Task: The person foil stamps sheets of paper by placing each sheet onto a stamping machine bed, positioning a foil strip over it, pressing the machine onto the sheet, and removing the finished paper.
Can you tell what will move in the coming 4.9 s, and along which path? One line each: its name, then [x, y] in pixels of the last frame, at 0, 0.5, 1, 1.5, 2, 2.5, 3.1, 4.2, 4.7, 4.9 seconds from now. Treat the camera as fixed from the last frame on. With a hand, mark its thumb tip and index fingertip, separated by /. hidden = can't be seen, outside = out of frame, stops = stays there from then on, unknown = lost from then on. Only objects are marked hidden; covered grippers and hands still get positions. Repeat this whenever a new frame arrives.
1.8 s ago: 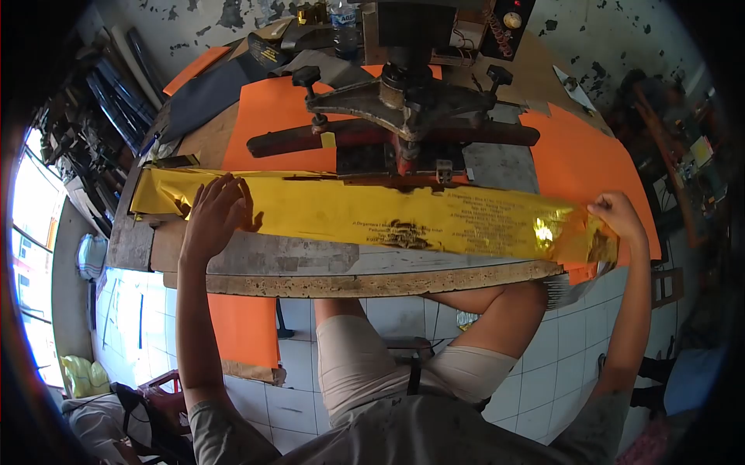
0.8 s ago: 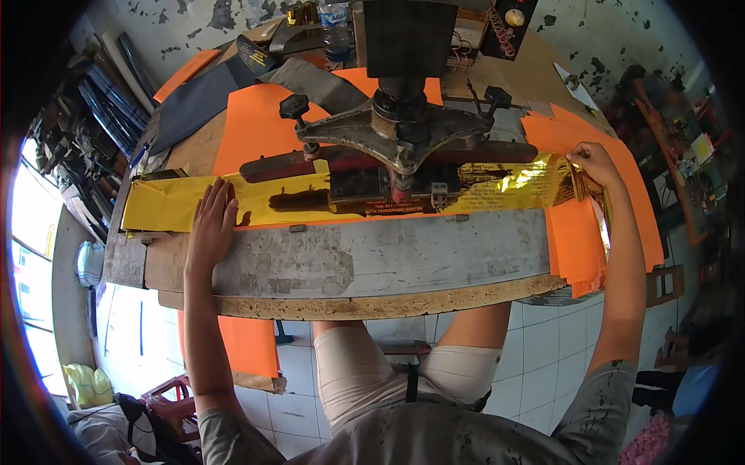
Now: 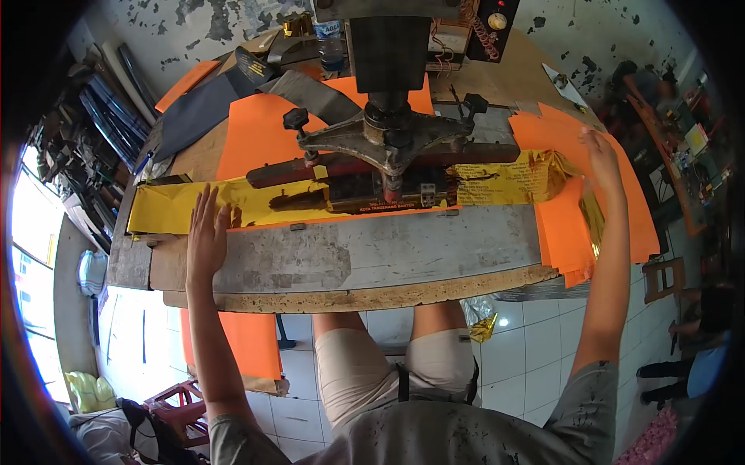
gold foil strip: [355, 207] [353, 206] [353, 206] [350, 204] [338, 233] [360, 309] [342, 311] [277, 378] [270, 376] [277, 389]
left hand: [221, 209]/[214, 189] [308, 317]/[276, 293] [311, 320]/[278, 297] [309, 324]/[279, 299] [406, 363]/[398, 335] [465, 383]/[474, 346] [449, 400]/[461, 372] [210, 372]/[196, 354] [189, 356]/[167, 357] [187, 316]/[164, 303]
right hand: [583, 131]/[581, 136] [469, 245]/[476, 219] [462, 247]/[469, 218] [465, 240]/[472, 211] [513, 287]/[520, 255] [486, 399]/[487, 382] [504, 354]/[507, 335] [471, 317]/[496, 295] [481, 322]/[499, 299] [494, 277]/[503, 261]

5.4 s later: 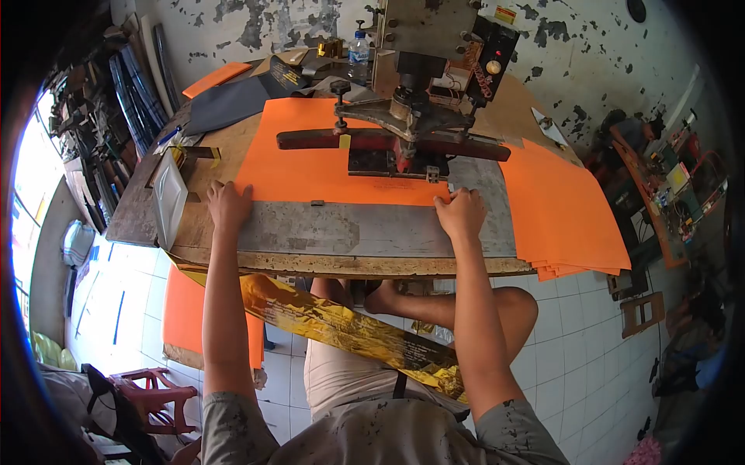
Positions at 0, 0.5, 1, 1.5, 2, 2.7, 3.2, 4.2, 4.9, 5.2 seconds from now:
orange paper sheet: [332, 157] [329, 159] [350, 244] [355, 249] [356, 252] [361, 258] [466, 275] [559, 207] stops
orange paper sheet: [190, 314] [190, 314] [190, 314] [190, 314] [190, 314] [190, 314] [190, 314] [190, 314] [227, 308] [230, 312]
left hand: [248, 189]/[231, 184] [243, 163]/[230, 157] [223, 298]/[206, 276] [233, 311]/[211, 282] [231, 311]/[210, 281] [215, 303]/[209, 283] [349, 366]/[347, 348] [265, 339]/[249, 329] [237, 326]/[236, 334] [215, 331]/[220, 333]
right hand: [438, 199]/[455, 198] [441, 185]/[449, 181] [462, 314]/[464, 297] [463, 310]/[463, 284] [463, 300]/[464, 274] [468, 308]/[468, 279] [588, 293]/[593, 270] [584, 234]/[587, 220] [461, 302]/[475, 278] [441, 299]/[452, 273]

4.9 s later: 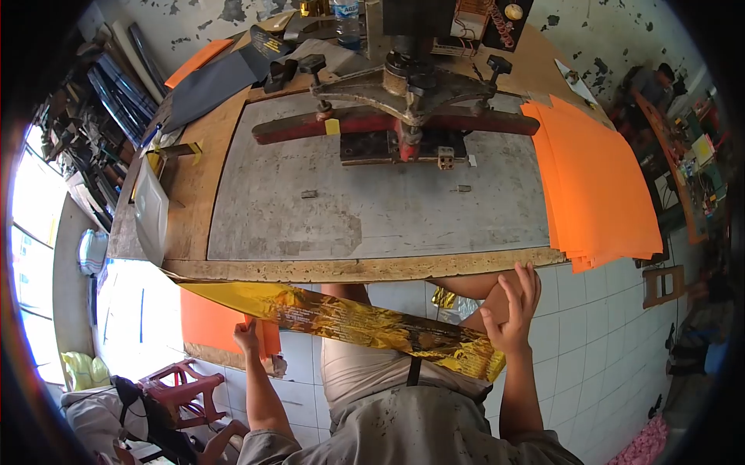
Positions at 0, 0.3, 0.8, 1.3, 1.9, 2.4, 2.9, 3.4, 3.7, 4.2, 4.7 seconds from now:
orange paper sheet: [227, 323] [232, 325] [229, 328] [165, 364] [239, 445] [410, 358] [417, 432] [414, 356] [386, 309] [348, 179] [320, 152]
left hand: [250, 319]/[250, 327] [229, 328]/[234, 328] [229, 319]/[238, 324] [180, 374]/[175, 369] [253, 369]/[210, 398] [219, 319]/[218, 305] [241, 382]/[241, 368] [251, 337]/[247, 321] [246, 294]/[242, 271] [240, 150]/[245, 140] [237, 122]/[231, 122]
right hand: [484, 307]/[501, 278] [461, 308]/[475, 277] [402, 336]/[403, 307] [307, 394]/[285, 359] [249, 379]/[231, 345] [529, 247]/[520, 232] [557, 397]/[542, 391] [548, 283]/[559, 251] [517, 228]/[516, 204] [475, 121]/[468, 108] [459, 103]/[460, 95]

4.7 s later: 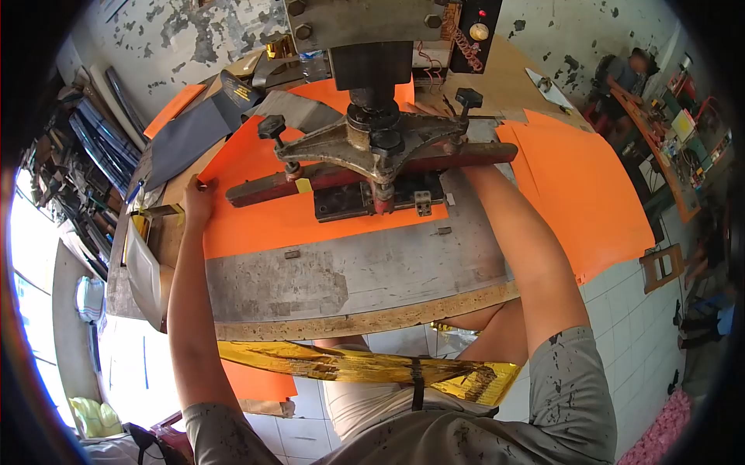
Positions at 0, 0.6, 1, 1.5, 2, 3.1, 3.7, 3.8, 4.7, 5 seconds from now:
left hand: [215, 179]/[209, 178] [216, 177]/[206, 175] [214, 178]/[203, 173] [215, 184]/[200, 173] [264, 283]/[256, 254] [268, 283]/[259, 255] [286, 276]/[282, 245] stops
right hand: [432, 138]/[432, 129] [435, 140]/[434, 131] [435, 140]/[434, 131] [433, 142]/[432, 132] [452, 261]/[452, 229] [447, 258]/[458, 221] stops

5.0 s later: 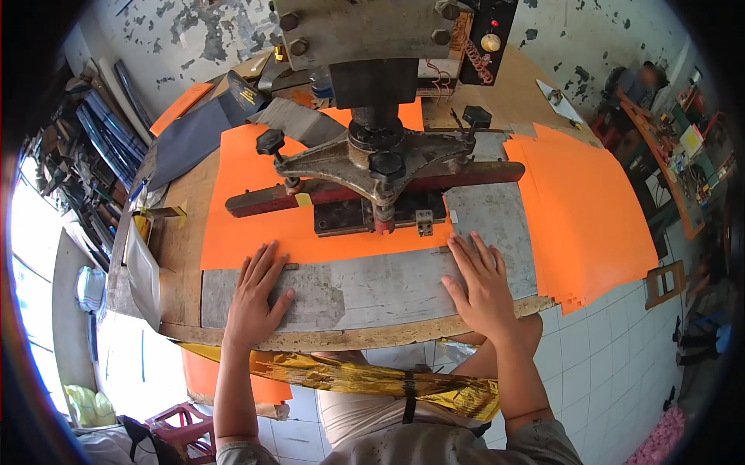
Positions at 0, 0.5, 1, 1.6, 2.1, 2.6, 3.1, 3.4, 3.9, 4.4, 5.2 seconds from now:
gold foil strip: [332, 373] [332, 373] [332, 373] [332, 373] [311, 371] [306, 417] [327, 376] [343, 334] [359, 277] [348, 245] [351, 250]
left hand: [287, 292]/[283, 257] [288, 292]/[280, 255] [290, 291]/[281, 255] [259, 289]/[253, 285] [214, 382]/[215, 378] [221, 386]/[209, 365] [261, 380]/[239, 333] [243, 321]/[229, 281] [244, 277]/[233, 246] [252, 260]/[239, 230] [254, 262]/[240, 234]
right hand: [446, 280]/[457, 240] [447, 278]/[458, 232] [446, 276]/[456, 233] [484, 296]/[479, 292] [431, 384]/[432, 368] [484, 456]/[487, 449] [561, 403]/[567, 399] [570, 346]/[572, 353] [575, 244]/[579, 249] [546, 189]/[549, 189] [542, 186]/[545, 184]

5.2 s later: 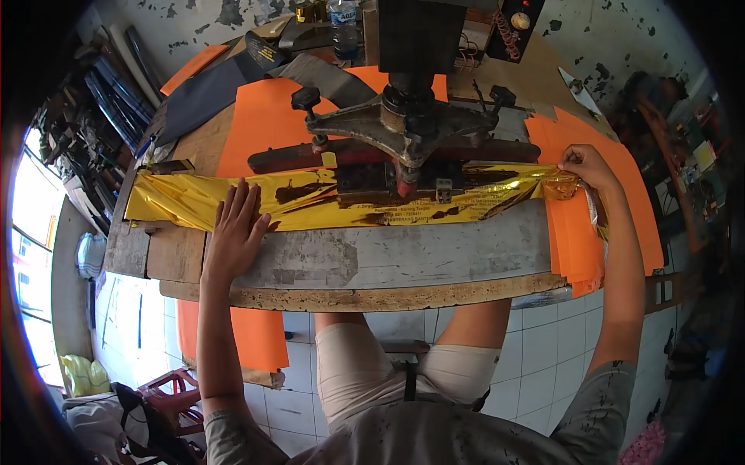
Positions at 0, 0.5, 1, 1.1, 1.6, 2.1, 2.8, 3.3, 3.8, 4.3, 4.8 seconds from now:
gold foil strip: [367, 209] [361, 210] [370, 213] [370, 213] [370, 213] [364, 208] [348, 277] [345, 316] [338, 306] stops
left hand: [265, 215]/[251, 186] [258, 215]/[244, 183] [304, 321]/[271, 281] [314, 324]/[279, 288] [317, 324]/[284, 289] [315, 325]/[285, 292] [432, 378]/[425, 338] [440, 368]/[464, 341] [428, 356]/[458, 341] [433, 357]/[461, 346] [433, 363]/[460, 354]
right hand: [561, 166]/[564, 165] [570, 149]/[569, 154] [491, 251]/[497, 232] [485, 254]/[489, 233] [480, 260]/[480, 238] [478, 256]/[482, 229] [483, 337]/[494, 307] [484, 406]/[496, 375] [517, 338]/[518, 328] [529, 335]/[527, 334] [531, 336]/[530, 347]

